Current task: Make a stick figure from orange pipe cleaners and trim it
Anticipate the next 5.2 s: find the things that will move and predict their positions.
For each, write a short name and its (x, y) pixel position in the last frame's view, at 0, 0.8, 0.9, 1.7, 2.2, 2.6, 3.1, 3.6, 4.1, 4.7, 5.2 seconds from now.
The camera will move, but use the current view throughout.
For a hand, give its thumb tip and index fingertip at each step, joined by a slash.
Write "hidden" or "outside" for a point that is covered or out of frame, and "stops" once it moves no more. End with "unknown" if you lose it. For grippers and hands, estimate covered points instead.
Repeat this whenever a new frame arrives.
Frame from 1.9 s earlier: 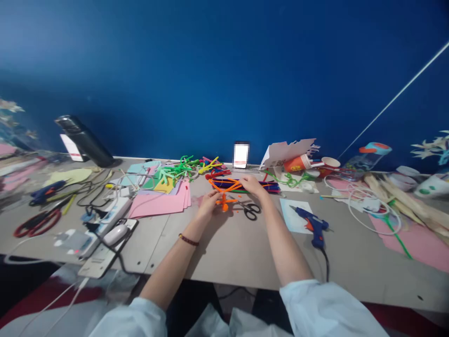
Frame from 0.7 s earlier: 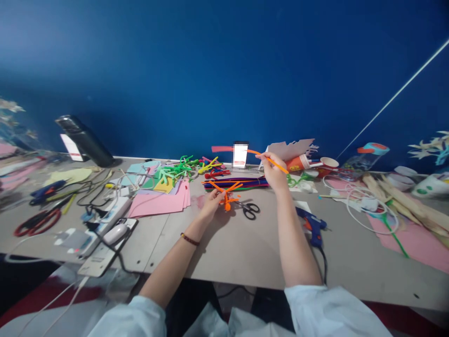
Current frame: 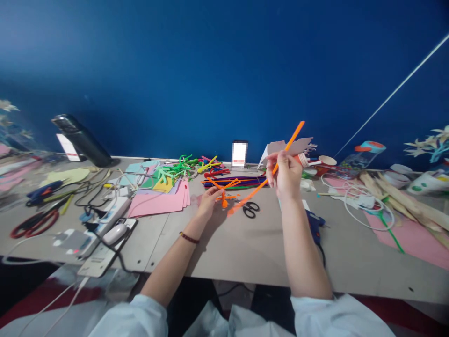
orange pipe cleaner stick figure: (224, 195) (231, 189) (231, 188) (236, 194) (240, 197) (241, 199) (240, 199) (239, 200) (240, 198) (240, 200) (241, 201)
long orange pipe cleaner: (271, 175) (243, 243) (255, 244) (260, 246) (262, 252) (263, 257) (260, 257) (260, 257) (261, 259) stops
left hand: (224, 190)/(223, 190) (228, 194)/(228, 185) (228, 194)/(227, 184) (231, 197)/(235, 193) (236, 201)/(241, 198) (238, 202)/(242, 200) (235, 202)/(240, 199) (236, 202)/(240, 198) (236, 201)/(238, 201) stops
right hand: (284, 151)/(267, 158) (237, 202)/(231, 206) (238, 200)/(231, 207) (239, 202)/(236, 208) (242, 198)/(241, 199) (242, 200)/(240, 198) (240, 201)/(240, 201) (240, 200)/(240, 201) (241, 199)/(243, 201) stops

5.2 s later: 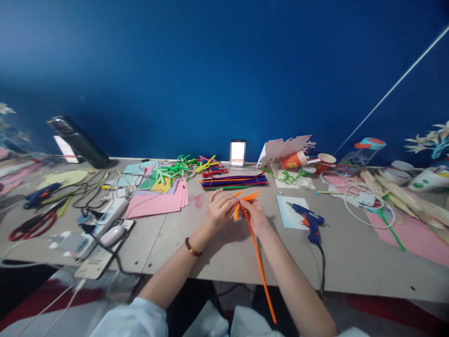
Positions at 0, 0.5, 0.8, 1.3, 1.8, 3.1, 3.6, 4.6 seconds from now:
orange pipe cleaner stick figure: (239, 201) (237, 200) (235, 201) (232, 207) (232, 209) (237, 203) stops
left hand: (234, 204)/(239, 201) (234, 202)/(237, 201) (236, 202)/(236, 201) (237, 209)/(234, 207) (237, 211)/(236, 210) (237, 205)/(236, 208) stops

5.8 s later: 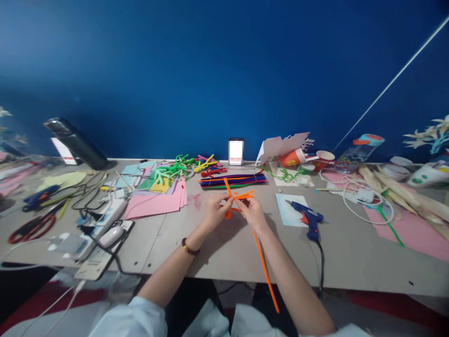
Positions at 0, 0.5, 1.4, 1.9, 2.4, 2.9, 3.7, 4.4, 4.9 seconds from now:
long orange pipe cleaner: (263, 257) (264, 253) (265, 253) (265, 252) (265, 253) (265, 254) (261, 248) (263, 244) (265, 244)
left hand: (232, 199)/(233, 201) (234, 198)/(235, 204) (235, 202)/(233, 210) (228, 195)/(230, 193) (230, 198)/(231, 191) (234, 205)/(236, 201) (233, 197)/(231, 200) (233, 196)/(231, 198) (203, 178)/(207, 182)

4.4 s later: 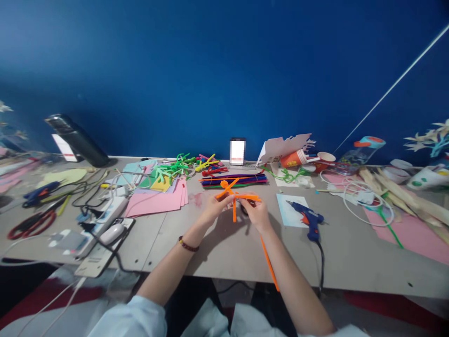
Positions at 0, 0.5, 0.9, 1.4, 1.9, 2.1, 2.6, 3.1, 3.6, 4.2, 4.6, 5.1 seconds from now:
orange pipe cleaner stick figure: (232, 192) (233, 191) (242, 187) (244, 187) (245, 197) (240, 204) (236, 207) (244, 193) (244, 193) (245, 186) (239, 188) (242, 195)
long orange pipe cleaner: (264, 243) (265, 244) (264, 240) (262, 241) (257, 247) (256, 249) (255, 255) (253, 251) (250, 251) (249, 249) (249, 250) (253, 251)
left hand: (234, 196)/(232, 197) (205, 177)/(208, 181) (218, 183)/(217, 183) (214, 187)/(211, 187) (228, 180)/(230, 179) (234, 184)/(235, 183) (227, 186)/(229, 183) (230, 198)/(230, 196) (235, 202)/(234, 202) (183, 185)/(184, 186) (181, 176)/(180, 174) (231, 200)/(242, 190)
right hand: (241, 198)/(240, 197) (244, 196)/(242, 196) (251, 192)/(251, 194) (251, 192)/(251, 191) (250, 200)/(246, 198) (247, 205)/(244, 203) (242, 208)/(241, 206) (249, 197)/(245, 195) (248, 197)/(243, 194) (250, 194)/(249, 192) (247, 195)/(246, 194) (243, 195)/(243, 197)

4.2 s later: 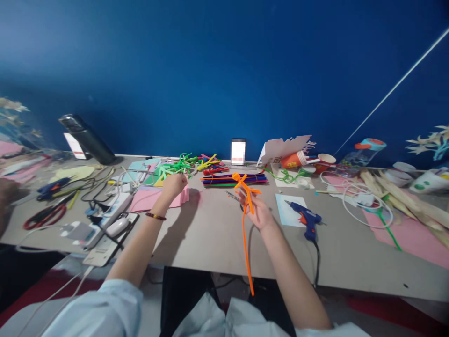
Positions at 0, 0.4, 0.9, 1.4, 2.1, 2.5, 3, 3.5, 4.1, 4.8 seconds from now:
orange pipe cleaner stick figure: (243, 185) (238, 187) (240, 194) (234, 195) (231, 202) (231, 204) (235, 198) (232, 197) (228, 210) (234, 197)
long orange pipe cleaner: (246, 245) (246, 247) (250, 247) (256, 247) (259, 242) (259, 242) (259, 244) (264, 259) (264, 240) (258, 241)
left hand: (184, 183)/(186, 184) (183, 174)/(182, 173) (230, 198)/(241, 188) (230, 199)/(236, 195) (233, 197)/(233, 200) (233, 197)/(235, 203) (234, 199)/(233, 196) (232, 198)/(235, 196) (234, 207)/(234, 207) (237, 202)/(231, 188)
right hand: (248, 193)/(248, 191) (245, 194)/(245, 193) (242, 194)/(242, 195) (238, 196)/(237, 199) (238, 197)/(235, 198) (238, 198)/(236, 200) (240, 197)/(239, 197) (238, 198)/(235, 196) (236, 201)/(234, 203) (242, 194)/(242, 196)

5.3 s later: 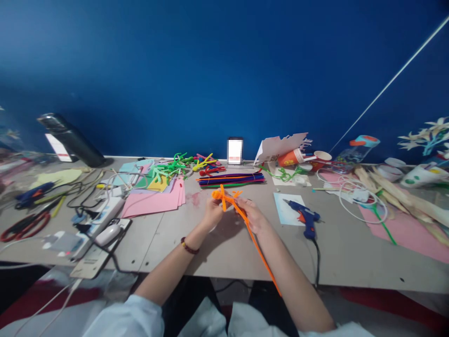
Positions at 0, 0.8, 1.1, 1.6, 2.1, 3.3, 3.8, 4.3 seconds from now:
orange pipe cleaner stick figure: (227, 198) (234, 190) (233, 194) (230, 198) (232, 207) (231, 199) (229, 207) (230, 203)
left hand: (234, 201)/(229, 200) (234, 200)/(229, 201) (228, 198)/(227, 195) (230, 199)/(231, 199) (232, 201)/(233, 205) (230, 199)/(233, 199) (235, 202)/(233, 205) (222, 191)/(228, 193)
right hand: (235, 200)/(233, 202) (241, 193)/(240, 199) (239, 194)/(239, 200) (235, 199)/(234, 200) (236, 202)/(234, 201) (234, 198)/(235, 200) (236, 200)/(233, 201) (239, 196)/(240, 200)

